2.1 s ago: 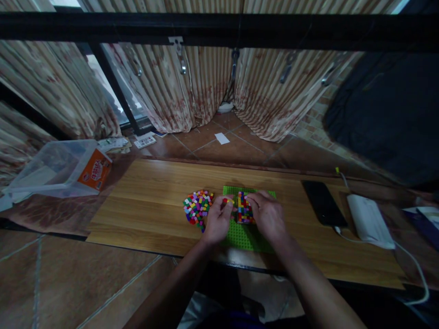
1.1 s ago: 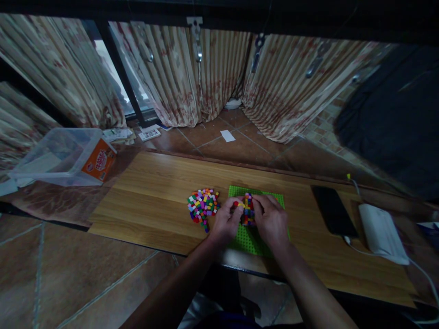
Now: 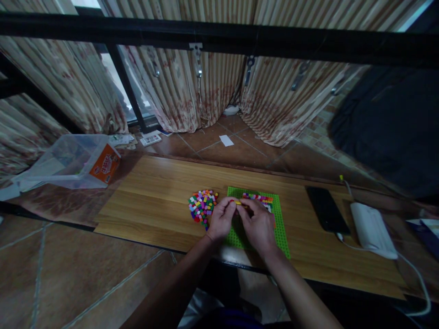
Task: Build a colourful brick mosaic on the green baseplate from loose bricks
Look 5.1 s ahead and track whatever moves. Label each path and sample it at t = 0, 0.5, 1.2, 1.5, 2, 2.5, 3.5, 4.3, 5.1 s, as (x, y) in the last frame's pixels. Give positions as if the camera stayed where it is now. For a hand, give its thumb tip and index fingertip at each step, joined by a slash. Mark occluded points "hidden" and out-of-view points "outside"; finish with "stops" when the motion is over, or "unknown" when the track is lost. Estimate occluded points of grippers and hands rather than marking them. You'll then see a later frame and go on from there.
right hand: (240, 206)/(238, 202) (243, 205)/(239, 203) (255, 199)/(250, 200) (253, 198)/(248, 197) (255, 200)/(252, 195) (256, 203)/(249, 198) (243, 208)/(240, 202) (257, 204)/(253, 203) (256, 198)/(252, 200)

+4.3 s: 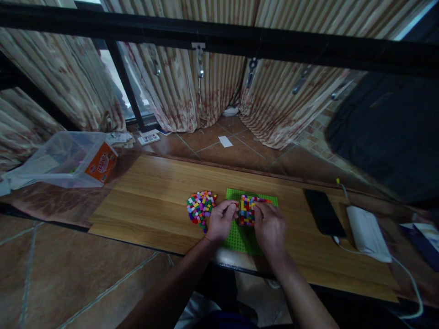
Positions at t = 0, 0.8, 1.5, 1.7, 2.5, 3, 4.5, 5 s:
left hand: (236, 205)/(239, 205) (237, 205)/(240, 205) (237, 206)/(240, 205) (238, 207)/(240, 204) (238, 208)/(236, 198) (243, 213)/(239, 202) (243, 214)/(240, 202) (234, 217)/(233, 206)
right hand: (255, 207)/(251, 205) (255, 201)/(250, 202) (255, 204)/(249, 201) (254, 205)/(248, 201) (238, 207)/(233, 206) (259, 204)/(256, 204) (256, 207)/(249, 202) (257, 214)/(252, 205)

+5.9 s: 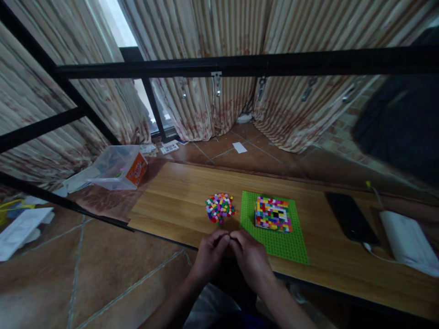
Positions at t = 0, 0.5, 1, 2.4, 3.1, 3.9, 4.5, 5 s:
small dark brick: hidden (256, 241) (273, 219) hidden hidden hidden hidden hidden
left hand: (229, 237)/(232, 237) (255, 244)/(258, 244) (265, 223)/(268, 224) (249, 221)/(253, 220) (250, 221)/(254, 220) (250, 222)/(255, 221) (248, 220)/(250, 212) (253, 226)/(255, 216)
right hand: (232, 239)/(228, 242) (260, 243)/(254, 240) (281, 220)/(274, 219) (276, 202)/(271, 203) (277, 205)/(269, 203) (273, 199)/(267, 202) (255, 220)/(248, 215) (275, 210)/(270, 209)

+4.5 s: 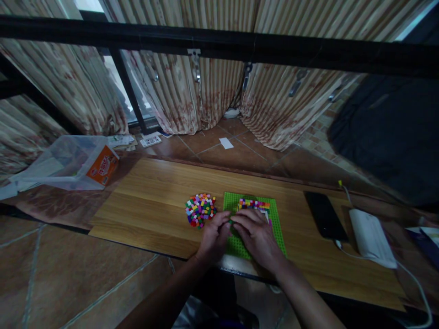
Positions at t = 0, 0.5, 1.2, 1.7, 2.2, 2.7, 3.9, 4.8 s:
left hand: (229, 225)/(232, 216) (234, 230)/(236, 220) (235, 233)/(239, 224) (234, 232)/(239, 224) (235, 233)/(239, 225) (237, 233)/(239, 222) (195, 233)/(191, 214) (213, 223)/(215, 220)
right hand: (236, 225)/(229, 220) (256, 213)/(252, 212) (259, 205)/(257, 208) (260, 209)/(258, 206) (260, 211)/(255, 207) (272, 215)/(270, 206) (195, 202)/(194, 199) (214, 228)/(213, 221)

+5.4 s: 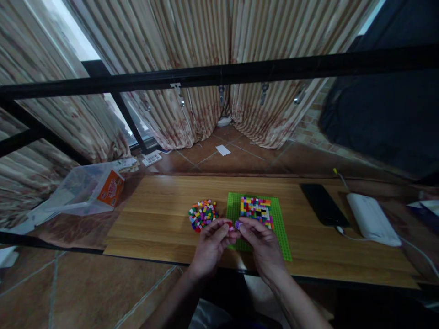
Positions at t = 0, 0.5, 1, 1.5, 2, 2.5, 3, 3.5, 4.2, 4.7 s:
small purple brick: (237, 224) (274, 223) (249, 232) (225, 241) hidden hidden hidden hidden hidden hidden
small pink brick: hidden hidden (226, 228) (210, 226) (206, 232) hidden hidden hidden hidden hidden
small red brick: (230, 226) (226, 230) (223, 234) (206, 232) (203, 239) (227, 246) (233, 227) (236, 213) (238, 215) (246, 223)
left hand: (230, 226)/(230, 223) (226, 223)/(228, 222) (224, 227)/(227, 216) (199, 219)/(211, 215) (193, 226)/(208, 221) (221, 232)/(232, 227) (236, 212)/(242, 211) (241, 203)/(240, 202) (242, 206)/(241, 203) (232, 201)/(249, 206)
right hand: (241, 227)/(240, 220) (277, 225)/(275, 219) (252, 235)/(248, 227) (227, 240)/(221, 238) (214, 236)/(208, 233) (235, 240)/(232, 244) (270, 204)/(267, 203) (261, 201)/(260, 201) (258, 200)/(258, 199) (261, 222)/(255, 218)

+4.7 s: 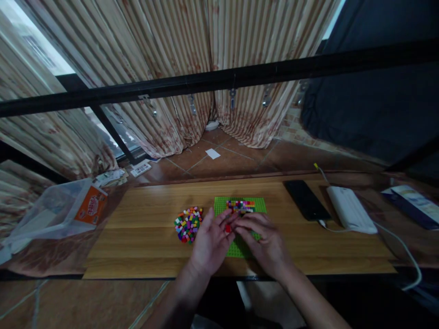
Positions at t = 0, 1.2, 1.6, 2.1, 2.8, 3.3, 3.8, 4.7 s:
small red brick: (228, 229) (250, 203) (247, 203) (248, 203) hidden hidden hidden hidden
left hand: (213, 208)/(231, 211) (234, 231)/(230, 219) (231, 234)/(228, 220) (230, 237)/(228, 222) (223, 248)/(222, 230) (191, 249)/(191, 236) (199, 247)/(196, 233) (200, 244)/(198, 232)
right hand: (242, 227)/(237, 223) (252, 206)/(251, 205) (249, 205)/(248, 203) (247, 205)/(249, 199) (249, 203)/(252, 196) (210, 228)/(205, 229) (214, 223)/(210, 227) (254, 206)/(251, 207)

